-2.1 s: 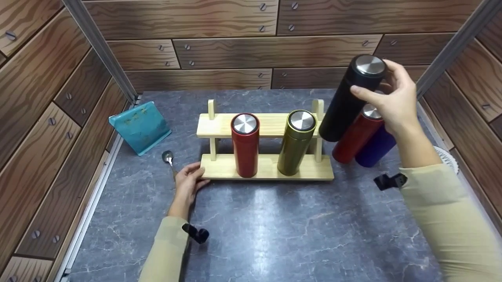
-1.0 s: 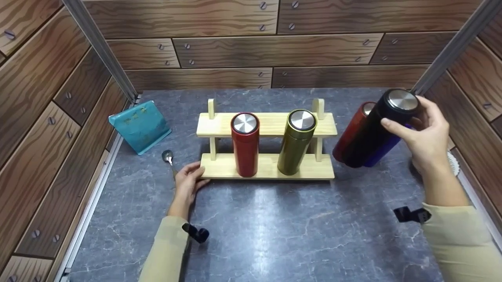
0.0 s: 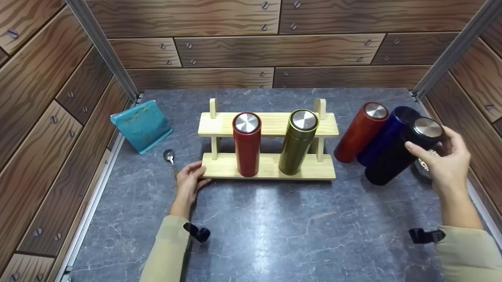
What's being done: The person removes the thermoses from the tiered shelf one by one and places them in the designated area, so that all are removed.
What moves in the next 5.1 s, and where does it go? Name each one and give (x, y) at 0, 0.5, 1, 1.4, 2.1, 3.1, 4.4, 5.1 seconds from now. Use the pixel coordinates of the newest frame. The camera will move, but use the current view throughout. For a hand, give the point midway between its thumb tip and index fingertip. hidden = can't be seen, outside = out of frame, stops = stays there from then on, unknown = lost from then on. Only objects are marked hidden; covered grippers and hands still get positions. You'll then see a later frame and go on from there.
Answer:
black thermos: (401, 153) (416, 152) (420, 144) (417, 141) stops
right hand: (423, 140) (438, 141) (442, 134) (437, 129) (436, 130) (423, 155) (385, 161) (350, 153)

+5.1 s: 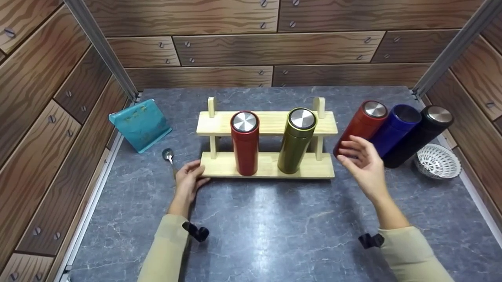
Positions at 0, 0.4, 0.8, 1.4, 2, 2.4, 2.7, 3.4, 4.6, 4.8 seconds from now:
olive-gold thermos: (295, 142) (295, 142) (295, 142) (295, 142) (296, 142) (299, 147) (305, 146) (319, 152) (358, 156) (367, 154)
right hand: (349, 152) (333, 146) (322, 137) (310, 132) (306, 131) (310, 133) (317, 134) (333, 140) (378, 144) (389, 144)

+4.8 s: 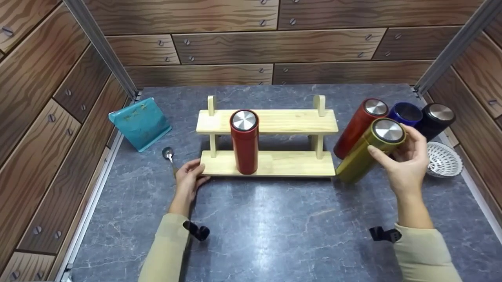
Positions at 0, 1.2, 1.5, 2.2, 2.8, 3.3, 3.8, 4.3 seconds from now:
right hand: (389, 142) (381, 142) (381, 143) (385, 147) (392, 155) (392, 162) (383, 169) (367, 170)

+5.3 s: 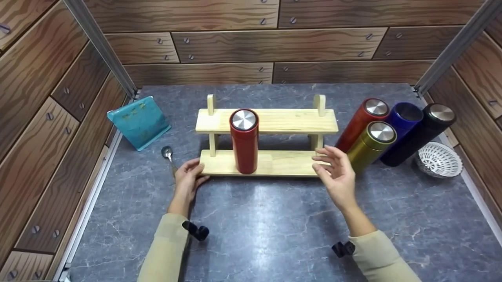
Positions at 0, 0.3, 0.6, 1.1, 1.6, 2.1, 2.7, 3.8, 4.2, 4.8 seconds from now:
red thermos: (246, 143) (246, 143) (246, 143) (246, 143) (246, 143) (246, 143) (245, 143) (261, 149) (271, 150) (287, 153)
right hand: (325, 161) (312, 159) (303, 153) (288, 147) (274, 142) (262, 136) (252, 134) (269, 138) (280, 140) (298, 143)

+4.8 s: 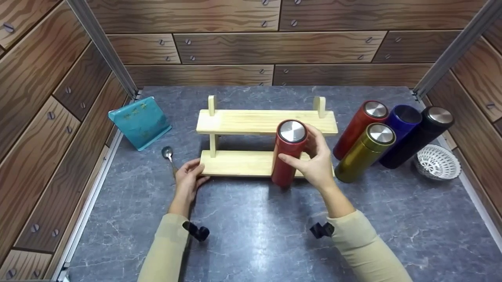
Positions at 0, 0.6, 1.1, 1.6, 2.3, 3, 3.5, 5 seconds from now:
red thermos: (287, 154) (302, 158) (321, 163) (342, 168) (371, 172) (392, 170) (397, 165) (393, 160)
right hand: (298, 144) (313, 149) (336, 155) (358, 161) (390, 165) (412, 162) (417, 157) (412, 153)

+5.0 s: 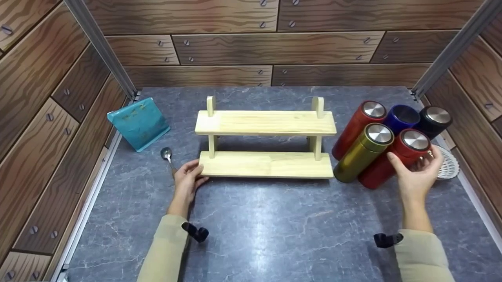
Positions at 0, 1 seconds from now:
right hand: (410, 153) (403, 173)

